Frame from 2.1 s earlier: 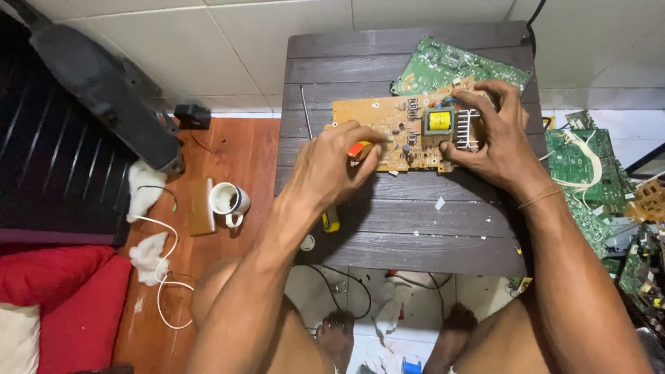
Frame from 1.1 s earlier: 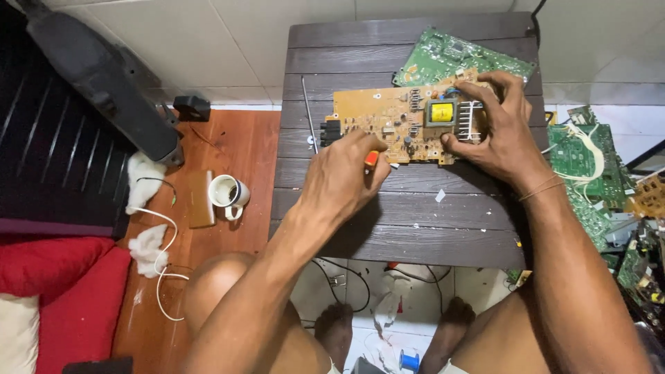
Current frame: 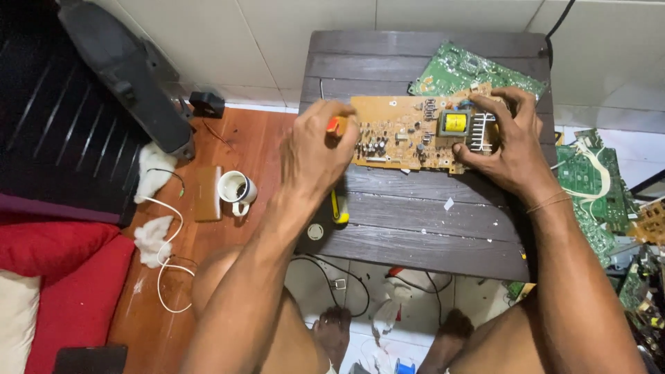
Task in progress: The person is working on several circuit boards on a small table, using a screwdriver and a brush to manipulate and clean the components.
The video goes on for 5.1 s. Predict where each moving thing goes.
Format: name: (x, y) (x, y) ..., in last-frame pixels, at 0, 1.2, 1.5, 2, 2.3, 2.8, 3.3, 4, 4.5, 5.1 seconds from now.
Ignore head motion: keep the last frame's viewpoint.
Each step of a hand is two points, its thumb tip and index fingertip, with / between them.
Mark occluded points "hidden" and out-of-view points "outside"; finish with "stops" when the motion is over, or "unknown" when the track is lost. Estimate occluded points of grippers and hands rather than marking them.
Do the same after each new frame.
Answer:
yellow-handled paintbrush: (339, 125) (357, 127) (370, 132) (396, 140) (412, 180) (430, 224) (434, 221) stops
long screwdriver with yellow and black handle: (337, 196) (337, 196) (337, 196) (337, 196) (337, 196) (337, 196) (333, 167) (281, 159) (378, 158) (385, 171)
left hand: (350, 119)/(351, 114) (367, 123)/(371, 116) (385, 131)/(389, 119) (405, 138)/(409, 133) (415, 167)/(425, 162) (413, 212)/(437, 210) (328, 166)/(343, 165) (298, 138)/(303, 104) (392, 148)/(396, 131) (416, 145)/(415, 143)

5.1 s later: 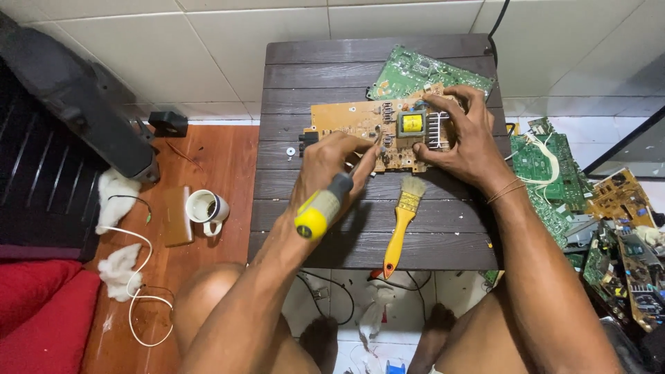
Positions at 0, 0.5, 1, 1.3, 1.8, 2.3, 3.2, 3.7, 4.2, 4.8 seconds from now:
long screwdriver with yellow and black handle: (346, 179) (350, 187) (347, 185) (348, 186) (350, 190) (351, 189) (358, 189) (360, 190) (357, 184) (365, 191)
left hand: (375, 150)/(374, 148) (375, 157)/(377, 157) (374, 156)/(376, 156) (374, 156)/(377, 155) (376, 157)/(378, 158) (374, 156)/(376, 156) (387, 157)/(387, 156) (390, 160)/(386, 158) (388, 155)/(390, 156) (374, 156)/(378, 157)

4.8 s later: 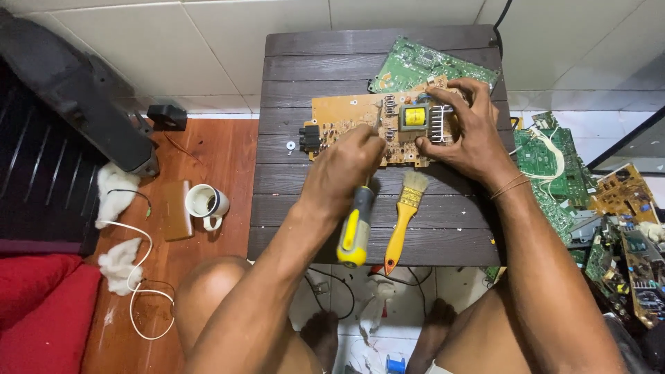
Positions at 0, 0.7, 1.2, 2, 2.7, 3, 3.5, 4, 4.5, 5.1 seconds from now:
long screwdriver with yellow and black handle: (366, 188) (374, 202) (363, 194) (353, 181) (359, 192) (359, 193) (282, 173) (313, 202) (345, 198) (341, 186)
left hand: (376, 152)/(379, 153) (375, 160)/(383, 158) (373, 160)/(379, 157) (378, 146)/(383, 143) (370, 153)/(370, 157) (381, 159)/(381, 157) (318, 113)/(321, 110) (284, 171)/(287, 165) (326, 181)/(333, 169) (399, 226)/(386, 225)

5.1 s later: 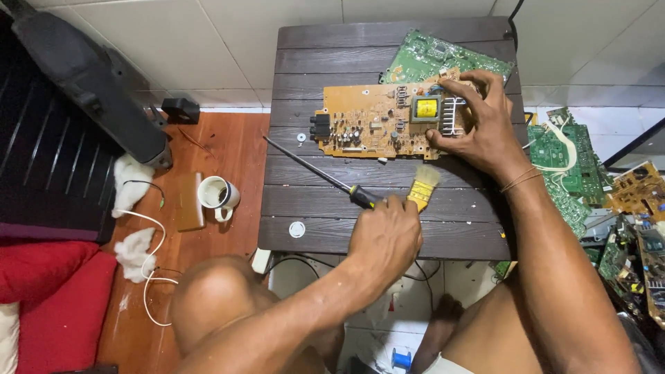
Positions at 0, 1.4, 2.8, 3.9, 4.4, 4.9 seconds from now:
yellow-handled paintbrush: (415, 206) (314, 101) (370, 141) (398, 147) (397, 150) (381, 139)
left hand: (408, 217)/(395, 216) (313, 111)/(306, 106) (364, 150)/(362, 139) (380, 154)/(387, 146) (388, 157)/(391, 151) (381, 150)/(370, 136)

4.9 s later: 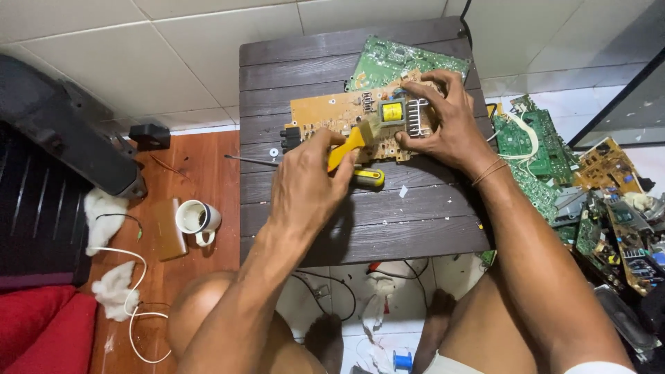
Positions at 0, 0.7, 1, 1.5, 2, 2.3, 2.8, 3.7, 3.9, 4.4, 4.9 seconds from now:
yellow-handled paintbrush: (349, 144) (358, 142) (351, 130) (353, 129) (350, 124) (345, 119) (344, 113) (356, 132) (369, 137) (378, 147) (386, 162)
left hand: (350, 156)/(338, 143) (365, 146)/(360, 138) (359, 129)/(356, 121) (351, 125)/(354, 125) (348, 118)/(355, 123) (348, 115)/(357, 119) (348, 106)/(353, 114) (361, 122)/(366, 127) (376, 129)/(381, 133) (383, 151)/(384, 139) (388, 164)/(389, 166)
right hand: (402, 139)/(401, 86) (401, 140)/(402, 86) (402, 138)/(403, 85) (396, 138)/(407, 88) (396, 137)/(407, 86) (398, 136)/(406, 86) (398, 130)/(405, 76) (400, 128)/(404, 70) (404, 139)/(404, 74) (411, 158)/(404, 81) (414, 164)/(404, 82)

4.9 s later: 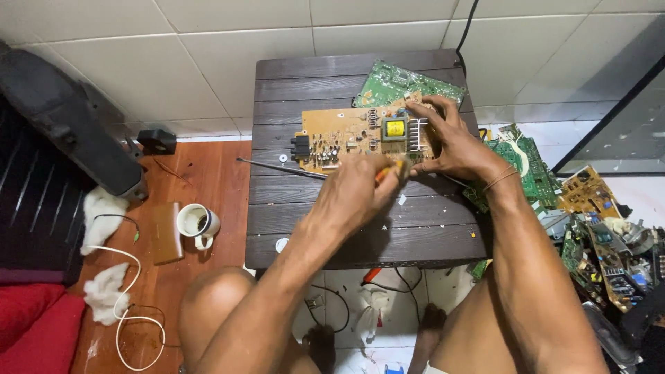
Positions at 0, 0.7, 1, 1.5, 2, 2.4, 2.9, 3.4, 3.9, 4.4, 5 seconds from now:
yellow-handled paintbrush: (393, 169) (330, 198) (355, 220) (348, 216) stops
long screwdriver with yellow and black handle: (322, 177) (322, 177) (322, 177) (328, 175) (303, 155) (230, 135) (195, 172) (294, 206) (305, 206) (292, 195) (284, 218)
left hand: (393, 172)/(393, 175) (326, 199)/(335, 196) (336, 215)/(335, 212) (305, 178)/(308, 167) (279, 156)/(279, 149) (205, 141)/(198, 136) (229, 141)/(263, 155) (313, 174)/(315, 178) (321, 176)/(327, 176) (312, 171)/(319, 173) (312, 187)/(318, 178)

